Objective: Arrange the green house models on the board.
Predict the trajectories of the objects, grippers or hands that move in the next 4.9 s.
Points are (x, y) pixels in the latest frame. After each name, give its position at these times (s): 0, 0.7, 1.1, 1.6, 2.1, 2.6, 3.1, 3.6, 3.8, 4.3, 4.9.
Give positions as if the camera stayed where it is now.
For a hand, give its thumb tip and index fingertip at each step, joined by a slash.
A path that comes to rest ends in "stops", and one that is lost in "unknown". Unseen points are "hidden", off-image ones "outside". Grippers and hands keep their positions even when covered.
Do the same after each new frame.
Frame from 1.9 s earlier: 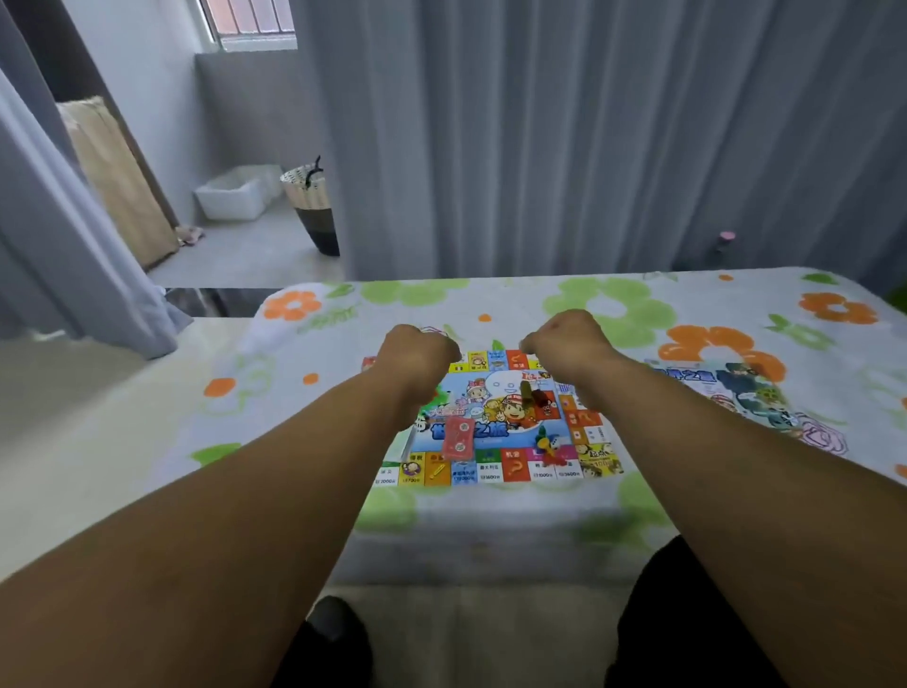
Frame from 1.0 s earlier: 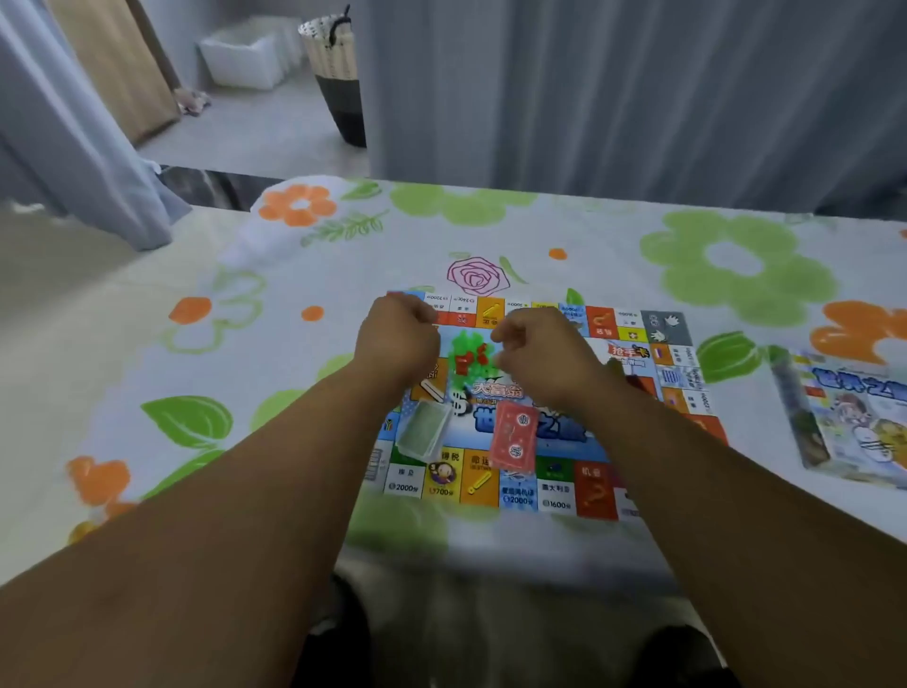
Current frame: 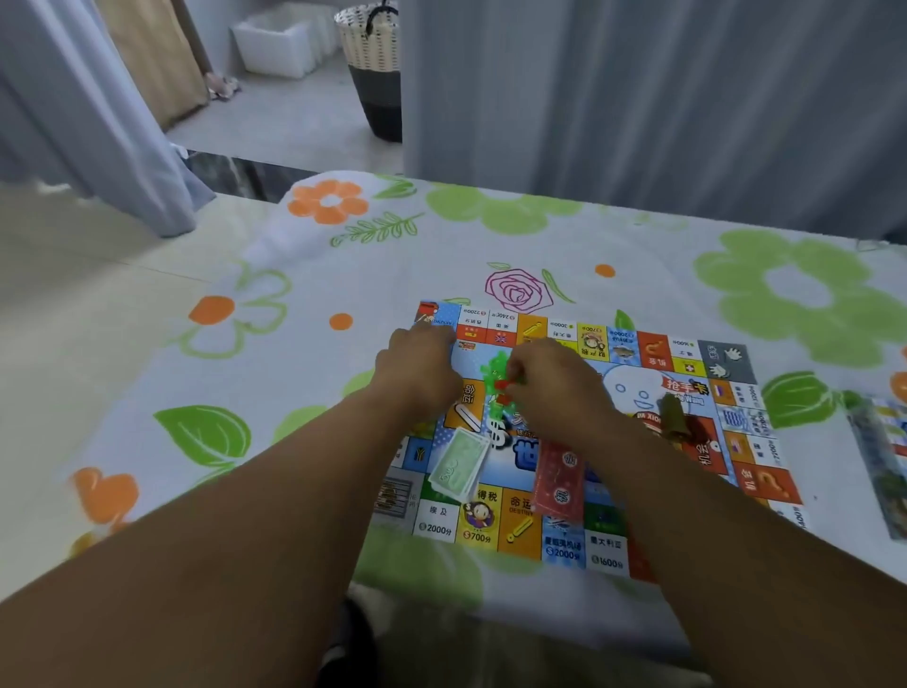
small red house model: (502, 384) (461, 335) (463, 341) (459, 338) hidden hidden hidden hidden hidden hidden hidden
small red house model: (522, 380) (522, 380) (522, 380) (522, 380) (522, 380) (502, 371) (482, 363) (461, 354) (467, 360) (460, 356) (460, 349)
left hand: (444, 375)/(448, 340) (441, 367)/(439, 345) (442, 361)/(442, 339) (446, 363)/(443, 338) stops
right hand: (516, 381)/(517, 382) (451, 342)/(465, 337) (475, 342)/(469, 341) (468, 340)/(465, 341) (535, 354)/(523, 358) (525, 374)/(532, 371) (529, 348)/(530, 351) (471, 356)/(460, 365) (475, 361)/(468, 362) (465, 355)/(470, 363) (466, 342)/(476, 353)

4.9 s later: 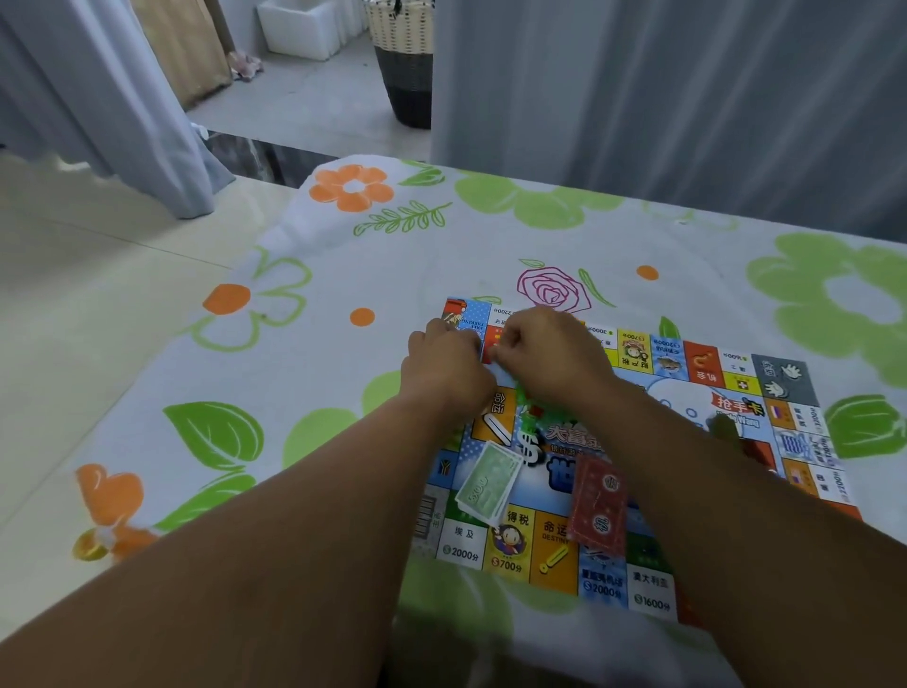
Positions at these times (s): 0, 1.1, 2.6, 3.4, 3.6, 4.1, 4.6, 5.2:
small red house model: (534, 406) (534, 406) (534, 406) (534, 406) hidden hidden hidden (506, 340)
right hand: (498, 346)/(508, 359) (549, 396)/(542, 393) (514, 351)/(503, 351) (510, 350)/(499, 349) (517, 345)/(504, 339) (543, 377)/(528, 384) (544, 385)/(562, 391) (514, 322)/(511, 341)

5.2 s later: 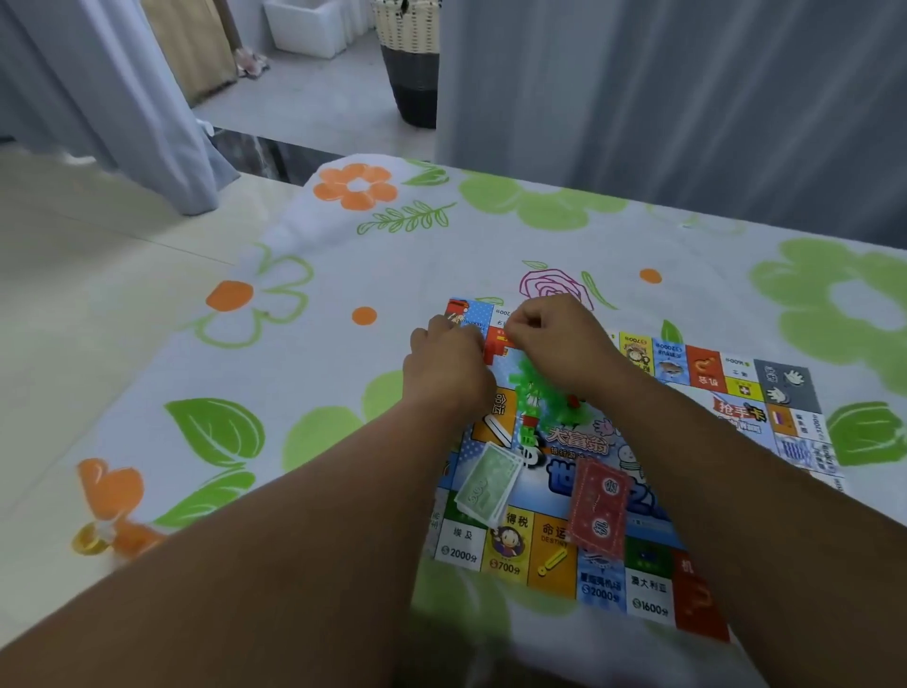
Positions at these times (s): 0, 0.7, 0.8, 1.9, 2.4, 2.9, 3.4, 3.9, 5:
small red house model: (507, 340) (509, 347) (510, 347) (504, 351) (503, 352) (500, 353) (501, 353) (499, 352) (495, 357)
right hand: (515, 322)/(512, 342) (516, 338)/(522, 356) (514, 337)/(522, 357) (516, 356)/(509, 347) (516, 355)/(511, 340) (517, 355)/(506, 337) (512, 357)/(507, 337) (510, 359)/(504, 338) (575, 340)/(566, 345)

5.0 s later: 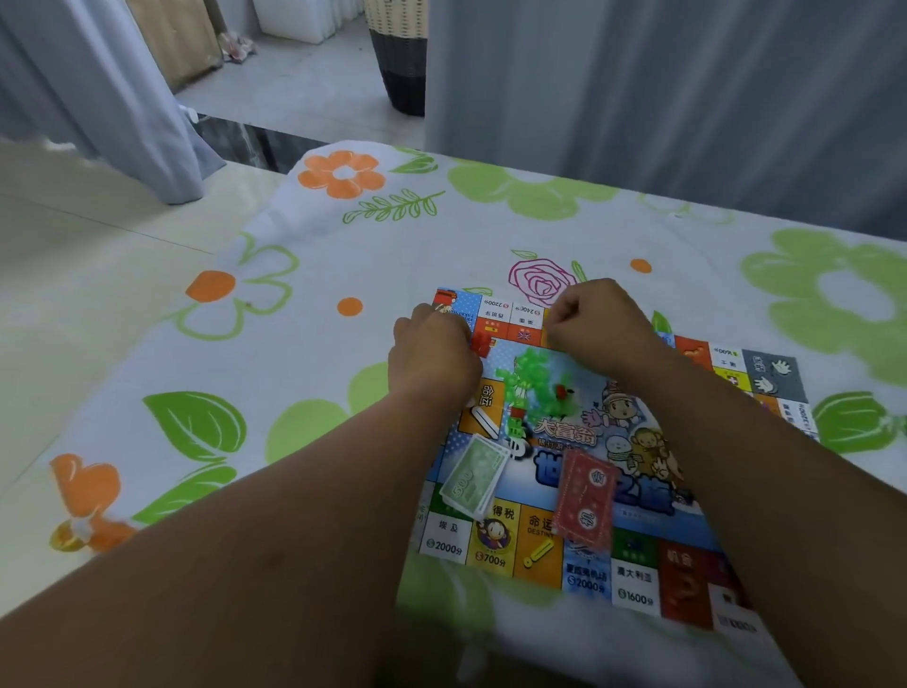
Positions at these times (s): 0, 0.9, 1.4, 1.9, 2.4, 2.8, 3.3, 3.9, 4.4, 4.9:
small red house model: (561, 392) (524, 349) (504, 326) (503, 339) (497, 342) (484, 345) stops
small red house model: (517, 413) (517, 413) (517, 413) (517, 413) (517, 413) (517, 413) (517, 413) (519, 413) (511, 343) (496, 344)
right hand: (564, 330)/(556, 336) (574, 384)/(584, 379) (509, 333)/(507, 330) (507, 341)/(504, 339) (501, 341)/(499, 340) (513, 343)/(516, 343) (534, 405)/(501, 405) (524, 412)/(510, 409) (510, 352)/(517, 348) (498, 346)/(506, 352)

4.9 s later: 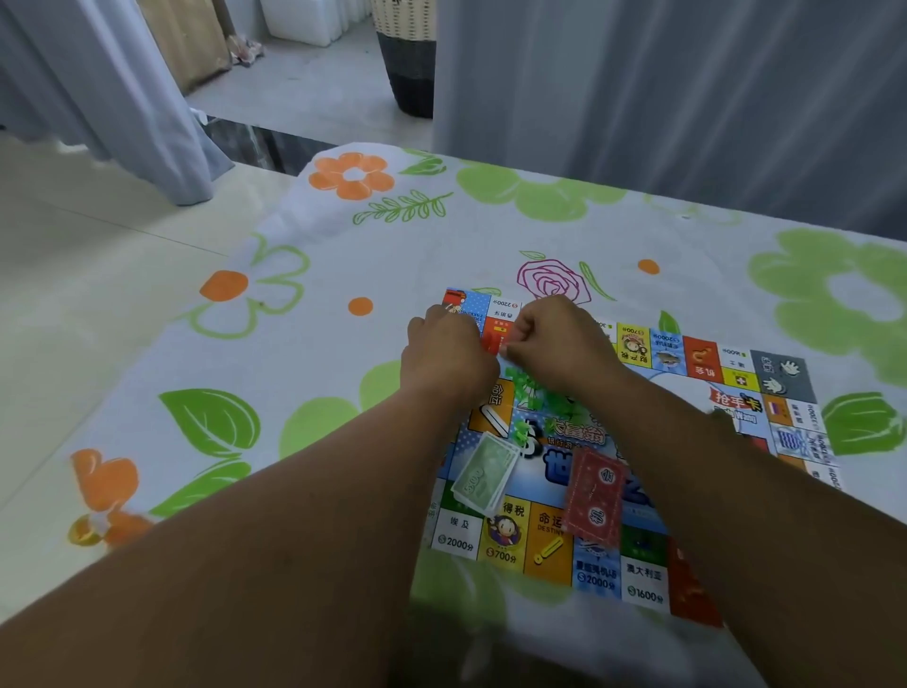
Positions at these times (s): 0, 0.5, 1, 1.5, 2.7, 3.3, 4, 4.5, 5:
right hand: (506, 345)/(514, 351) (504, 343)/(521, 346) (524, 358)/(518, 346) (510, 350)/(515, 333) (516, 355)/(513, 344) (575, 335)/(551, 334) (556, 347)/(552, 356) (569, 336)/(557, 343) (534, 340)/(527, 346)

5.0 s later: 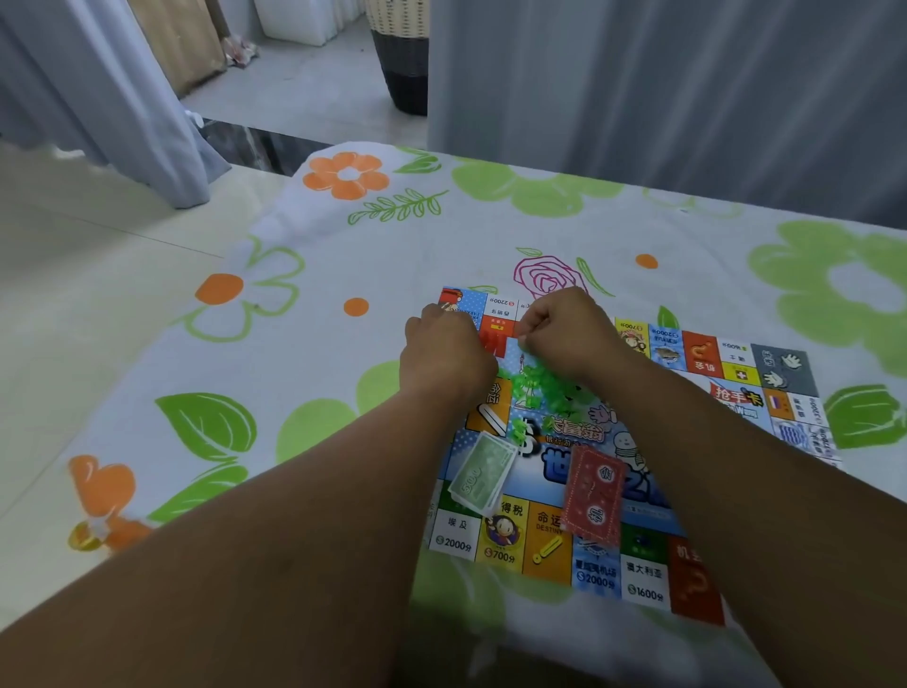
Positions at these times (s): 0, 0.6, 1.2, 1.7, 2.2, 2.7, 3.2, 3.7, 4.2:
small green house model: (536, 355) (527, 349) (514, 345) stops
small green house model: hidden hidden hidden hidden (537, 373) (537, 370) (536, 366) (536, 363) (520, 359)
right hand: (531, 338)/(524, 344) (544, 348)/(532, 347) (517, 349)/(520, 346) (529, 347)/(517, 341) (544, 338)/(533, 339) (533, 366)/(525, 369) (536, 357)/(531, 362) (539, 355)/(539, 359) (522, 363)/(521, 354)

